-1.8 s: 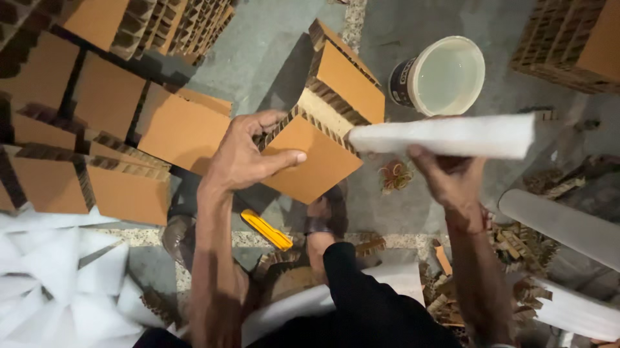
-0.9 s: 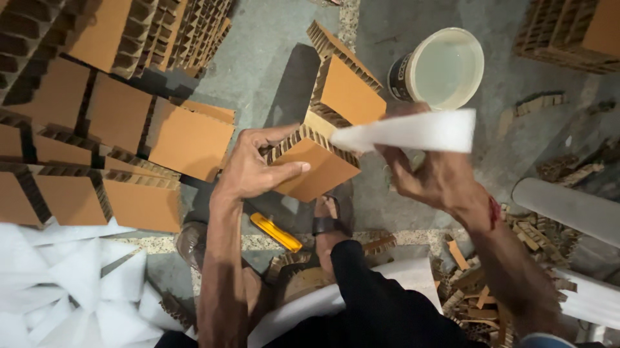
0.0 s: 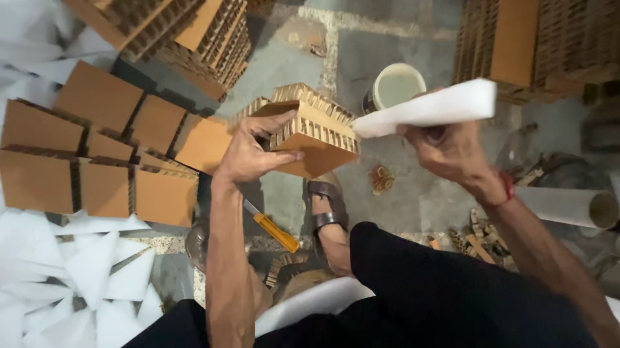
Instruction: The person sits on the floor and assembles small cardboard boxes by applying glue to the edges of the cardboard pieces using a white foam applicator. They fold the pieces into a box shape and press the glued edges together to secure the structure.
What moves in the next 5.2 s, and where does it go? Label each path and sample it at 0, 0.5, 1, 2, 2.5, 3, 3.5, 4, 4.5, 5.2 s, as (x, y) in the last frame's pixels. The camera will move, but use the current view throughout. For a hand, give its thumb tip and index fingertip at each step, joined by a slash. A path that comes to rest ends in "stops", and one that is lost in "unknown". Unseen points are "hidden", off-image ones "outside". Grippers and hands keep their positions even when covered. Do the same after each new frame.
three-panel honeycomb cardboard strip: (308, 124) (313, 107) (358, 95) (286, 61) (249, 114) (271, 127) (263, 129) (261, 127) (268, 135) (274, 126)
white foam wedge applicator: (428, 108) (451, 59) (447, 93) outside (307, 29) (290, 60) (320, 128) (321, 110) (313, 82) (347, 137)
left hand: (299, 160)/(297, 120) (305, 141)/(301, 94) (345, 112)/(351, 71) (260, 69)/(246, 13) (220, 115)/(221, 92) (230, 122)/(214, 114) (216, 124)/(215, 115) (246, 157)/(246, 141) (243, 161)/(246, 150) (250, 150)/(251, 138)
right hand: (401, 128)/(403, 109) (422, 102)/(423, 74) (411, 73)/(408, 52) outside unknown

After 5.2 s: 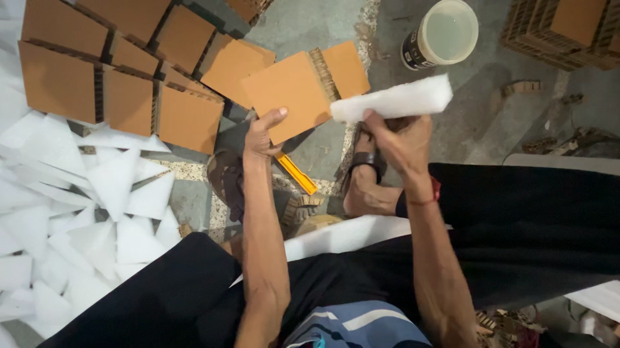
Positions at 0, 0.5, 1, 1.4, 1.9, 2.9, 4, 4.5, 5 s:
white foam wedge applicator: (395, 101) (376, 114) (359, 47) (358, 78) (378, 40) (361, 79) (372, 78) (370, 35) (385, 67)
left hand: (281, 110)/(282, 98) (298, 106)/(299, 93) (306, 108)/(305, 92) (301, 106)/(303, 94) (300, 110)/(301, 95) (297, 110)/(296, 94) stops
right hand: (367, 114)/(374, 106) (348, 113)/(350, 105) (331, 46)/(329, 38) (339, 87)/(346, 77) (345, 54)/(353, 41) (343, 97)/(347, 86) (349, 103)/(359, 83) (343, 55)/(349, 44) (355, 91)/(363, 79)

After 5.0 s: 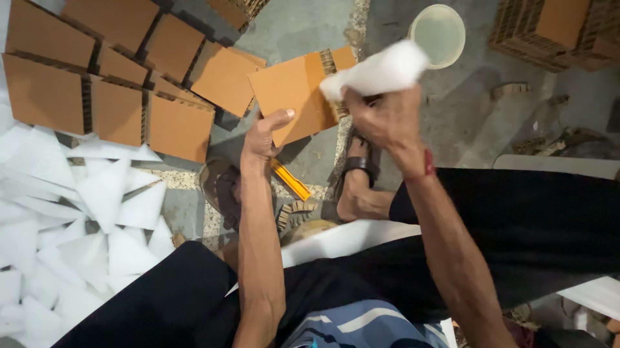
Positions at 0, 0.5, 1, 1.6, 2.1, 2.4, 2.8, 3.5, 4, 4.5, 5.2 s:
three-panel honeycomb cardboard strip: (305, 92) (322, 90) (320, 57) (307, 54) (319, 45) (322, 46) (321, 51) (324, 54) (325, 57) (329, 59) (329, 60)
white foam wedge applicator: (378, 72) (550, 136) (555, 142) outside (474, 12) (485, 14) (482, 20) (402, 53) (361, 54) (358, 40) (408, 46)
left hand: (286, 113)/(287, 94) (306, 108)/(300, 74) (305, 20)/(283, 9) (313, 108)/(276, 90) (316, 95)/(308, 78) (313, 92)/(308, 76) (314, 97)/(309, 80) (316, 106)/(317, 90) (327, 112)/(326, 95) (329, 115)/(329, 95) (323, 114)/(325, 93)
right hand: (349, 95)/(357, 83) (522, 146)/(538, 138) (512, 135)/(540, 122) (543, 57)/(540, 26) (457, 29)/(469, 17) (501, 3)/(499, 9) (465, 29)/(468, 33) (386, 73)/(388, 54) (337, 69)/(344, 53) (340, 58)/(342, 43) (392, 58)/(390, 51)

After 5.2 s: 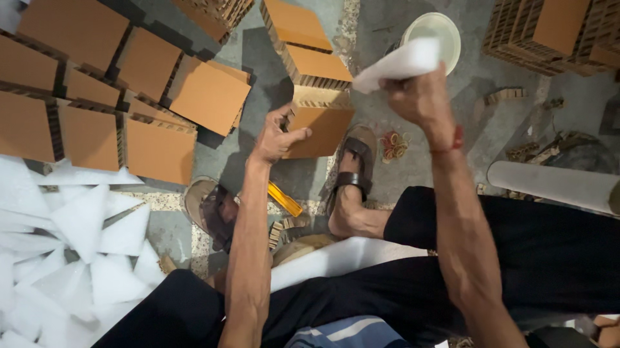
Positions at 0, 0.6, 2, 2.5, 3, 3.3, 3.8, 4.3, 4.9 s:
white foam wedge applicator: (399, 64) (361, 78) (434, 57) (421, 95) (414, 95) (396, 95) (374, 96) (391, 100) (438, 95)
left hand: (310, 133)/(312, 110) (312, 134)/(315, 111) (292, 113)/(294, 90) (305, 98)/(307, 80) (319, 113)/(314, 93) (326, 114)/(318, 93) (329, 116)/(325, 102) (325, 115)/(321, 93) (320, 113)/(316, 97)
right hand: (382, 76)/(380, 68) (357, 85)/(359, 76) (404, 74)/(404, 62) (389, 93)/(396, 81) (373, 92)/(384, 81) (354, 92)/(364, 76) (331, 90)/(337, 76) (379, 98)/(373, 85) (408, 96)/(415, 86)

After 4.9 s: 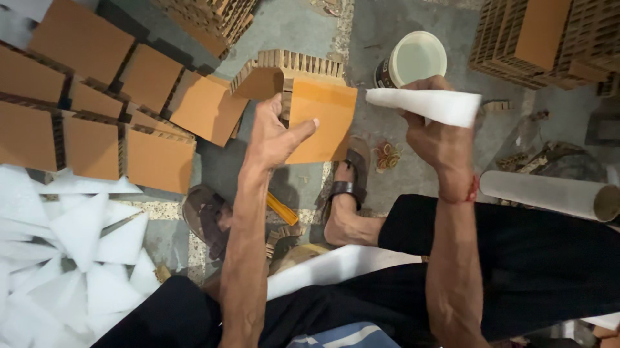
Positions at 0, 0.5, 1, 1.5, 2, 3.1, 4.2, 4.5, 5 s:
three-panel honeycomb cardboard strip: (308, 92) (310, 93) (309, 96) (314, 95) (312, 94) (343, 73) (291, 96) (290, 99) (290, 115)
white foam wedge applicator: (426, 103) (414, 106) (382, 103) (397, 108) (432, 108) (490, 78) (378, 103) (379, 102) (384, 98)
left hand: (315, 120)/(311, 105) (320, 124)/(316, 105) (329, 130)/(328, 113) (324, 128)/(323, 107) (322, 126)/(321, 106) (318, 125)/(312, 61) (276, 140)/(261, 126) (273, 141)/(264, 127) (271, 148)/(260, 140)
right hand: (398, 104)/(404, 95) (376, 103)/(386, 93) (336, 96)/(350, 82) (387, 104)/(383, 92) (393, 100)/(400, 87) (459, 77)/(481, 58) (367, 114)/(368, 113) (363, 116)/(367, 115) (335, 101)/(331, 80)

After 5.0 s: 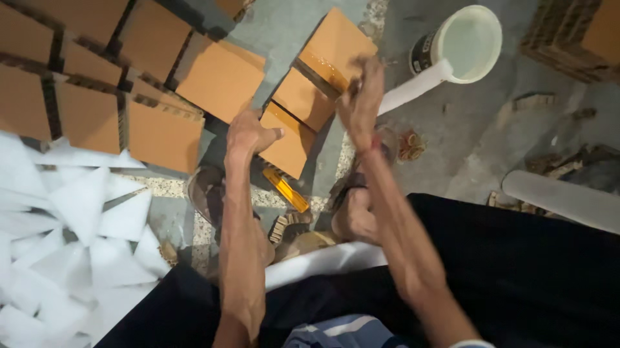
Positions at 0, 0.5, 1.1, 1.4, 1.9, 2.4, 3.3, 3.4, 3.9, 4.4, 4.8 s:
three-panel honeycomb cardboard strip: (305, 99) (302, 105) (291, 107) (306, 107) (304, 110) (310, 105) (306, 104) (306, 104) (320, 105) stops
left hand: (282, 133)/(271, 122) (277, 135)/(261, 126) (272, 118)/(246, 99) (272, 106)/(252, 83) (261, 109)/(244, 90) (291, 108)/(262, 82) (317, 93)/(267, 73) (330, 95)/(265, 72) (358, 106)/(284, 65) stops
right hand: (357, 88)/(355, 64) (348, 70)/(352, 50) (325, 88)/(326, 71) (337, 106)/(339, 101) (337, 110)/(341, 102) (331, 110)/(334, 99) (320, 114)/(330, 107) (320, 110)/(331, 106) (309, 123)/(323, 103) (417, 135)/(422, 143) (418, 131)/(428, 138)

